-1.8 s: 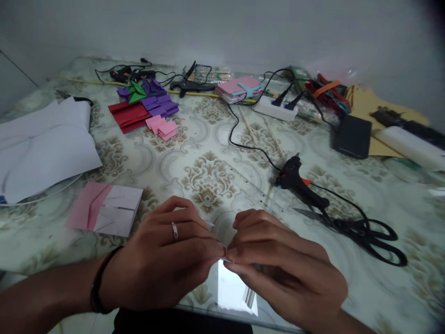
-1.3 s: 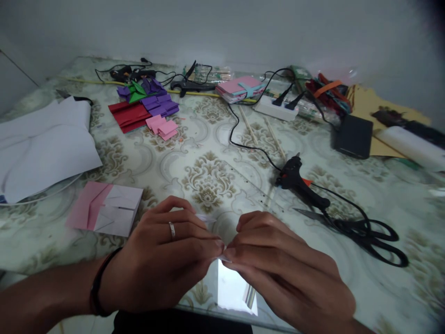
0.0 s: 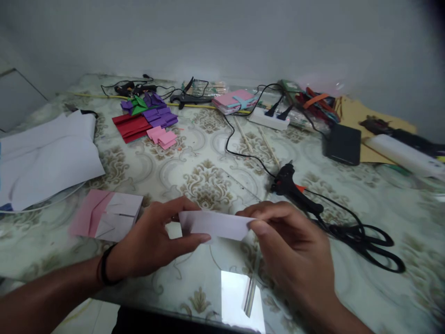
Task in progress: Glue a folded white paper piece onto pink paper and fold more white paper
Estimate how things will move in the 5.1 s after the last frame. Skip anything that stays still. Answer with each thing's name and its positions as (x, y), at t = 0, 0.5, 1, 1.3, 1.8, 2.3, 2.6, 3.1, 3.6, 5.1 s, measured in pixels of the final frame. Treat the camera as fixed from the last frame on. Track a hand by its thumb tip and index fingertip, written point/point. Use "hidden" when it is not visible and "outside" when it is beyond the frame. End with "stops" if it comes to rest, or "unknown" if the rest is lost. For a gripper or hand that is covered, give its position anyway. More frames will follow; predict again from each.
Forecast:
small folded white paper: (216, 225) (209, 221) (210, 222) (211, 226) (212, 250) (208, 249) (206, 249) (212, 215) (206, 215) (208, 223)
left hand: (208, 235)/(201, 223) (206, 226)/(204, 218) (203, 226)/(195, 228) (202, 229)/(198, 233) (204, 239)/(217, 244) (191, 237)/(214, 241) (196, 236)/(213, 236) (201, 222)/(198, 197) (203, 215)/(201, 192) (200, 219)/(203, 219)
right hand: (248, 220)/(251, 224) (222, 215)/(229, 232) (208, 230)/(206, 233) (212, 229)/(219, 241) (227, 242)/(222, 246) (229, 243)/(222, 250) (227, 246)/(225, 256) (225, 216)/(231, 227) (215, 232)/(218, 196) (232, 216)/(229, 213)

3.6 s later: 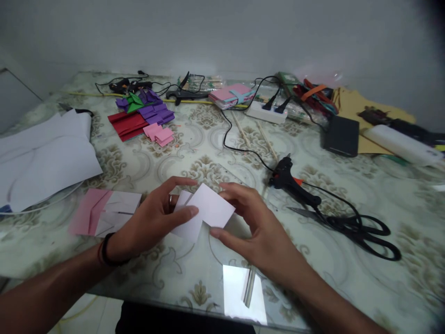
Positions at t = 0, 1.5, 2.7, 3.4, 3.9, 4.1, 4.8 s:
left hand: (200, 210)/(198, 188) (197, 215)/(200, 215) (195, 216)/(197, 225) (193, 221)/(196, 232) (195, 218)/(200, 227) (194, 216)/(200, 222) (194, 217)/(198, 225)
right hand: (213, 226)/(214, 191) (229, 211)/(226, 207) (213, 222)/(206, 219) (218, 222)/(218, 229) (219, 224)/(219, 227) (220, 220)/(220, 228) (214, 218)/(213, 226)

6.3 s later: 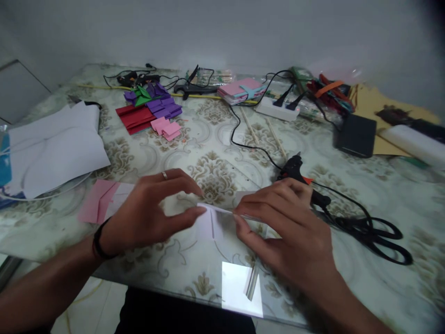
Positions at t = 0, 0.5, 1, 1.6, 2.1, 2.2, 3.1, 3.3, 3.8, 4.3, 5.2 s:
small folded white paper: (216, 219) (209, 216) (211, 217) (213, 217) (214, 215) (214, 214) (217, 210) (217, 212) (216, 208) (217, 205) (220, 203)
left hand: (201, 204)/(202, 198) (195, 205)/(200, 213) (198, 213)/(200, 221) (200, 216)/(206, 218) (206, 222)/(207, 235) (205, 222)/(206, 234) (190, 208)/(194, 217) (191, 210)/(196, 218) (198, 209)/(207, 213) (205, 215)/(207, 225) (195, 208)/(199, 217)
right hand: (235, 208)/(236, 219) (227, 209)/(228, 219) (218, 215)/(219, 223) (221, 215)/(222, 224) (214, 222)/(214, 229) (215, 222)/(214, 230) (236, 212)/(234, 221) (233, 212)/(231, 223) (227, 212)/(227, 220) (215, 219)/(217, 228) (240, 211)/(241, 221)

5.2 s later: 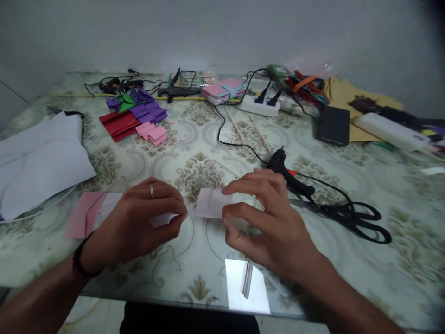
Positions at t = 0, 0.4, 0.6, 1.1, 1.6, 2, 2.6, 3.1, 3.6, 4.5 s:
small folded white paper: (207, 206) (205, 210) (206, 210) (207, 210) (202, 225) (207, 218) (205, 213) (202, 210) (208, 198) (209, 207)
left hand: (183, 213)/(187, 222) (189, 216)/(197, 225) (188, 213)/(196, 219) (193, 226)/(196, 238) (186, 223)/(190, 232) (171, 202)/(176, 206) (193, 220)/(200, 228) (190, 220)/(192, 230) (189, 207)/(191, 212) (186, 240)/(203, 196)
right hand: (227, 212)/(227, 222) (218, 217)/(217, 225) (219, 214)/(220, 222) (204, 228)/(207, 237) (213, 223)/(214, 235) (229, 208)/(231, 218) (209, 220)/(210, 229) (219, 218)/(220, 233) (231, 205)/(227, 188) (227, 196)/(227, 202)

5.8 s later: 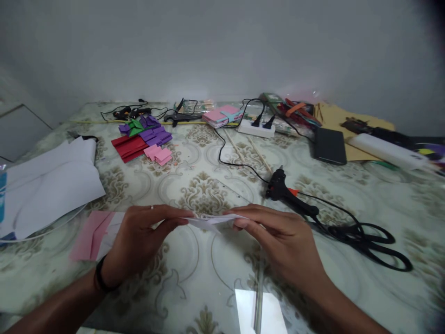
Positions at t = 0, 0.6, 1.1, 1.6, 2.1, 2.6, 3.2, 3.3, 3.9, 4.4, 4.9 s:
small folded white paper: (211, 221) (204, 231) (205, 236) (209, 229) (209, 237) (210, 235) (210, 228) (210, 225) (201, 223) (198, 227) (198, 229)
left hand: (186, 218)/(195, 217) (187, 214)/(199, 207) (188, 220)/(196, 216) (191, 219)/(188, 215) (195, 234)/(205, 228) (192, 237)/(208, 234) (193, 240)/(207, 230) (192, 238)/(205, 228) (195, 230)/(189, 240) (198, 233)/(184, 246) (196, 231)/(186, 245)
right hand: (236, 217)/(225, 221) (236, 237)/(218, 229) (231, 232)/(216, 231) (238, 225)/(224, 229) (225, 237)/(210, 229) (224, 234)/(211, 225) (224, 235)/(215, 226) (224, 236)/(216, 226) (222, 235)/(219, 235) (222, 241)/(223, 242) (219, 237)/(218, 231)

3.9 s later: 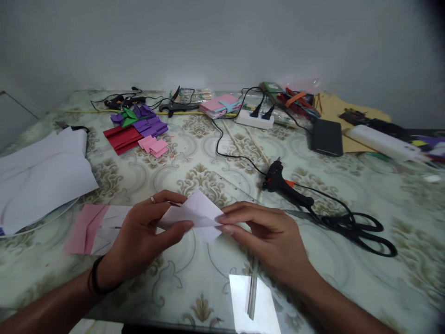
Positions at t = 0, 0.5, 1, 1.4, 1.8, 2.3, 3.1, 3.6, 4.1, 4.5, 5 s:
small folded white paper: (197, 215) (194, 219) (194, 221) (194, 220) (193, 221) (194, 221) (204, 227) (209, 221) (211, 230) (210, 239) (210, 235)
left hand: (191, 222)/(185, 232) (194, 225)/(180, 238) (192, 223)/(182, 237) (192, 225)/(184, 236) (192, 225)/(182, 238) (196, 234)/(194, 227) (196, 227)/(192, 202) (183, 213)/(184, 210) (176, 222)/(187, 227) (184, 225)/(194, 212) (189, 220)/(193, 223)
right hand: (219, 226)/(215, 226) (219, 232)/(219, 234) (215, 228)/(215, 222) (216, 226)/(218, 227) (218, 226)/(221, 235) (220, 222)/(219, 226) (220, 218)/(214, 210) (227, 219)/(221, 216) (231, 229)/(224, 229) (213, 236)/(215, 235) (212, 234)/(214, 237)

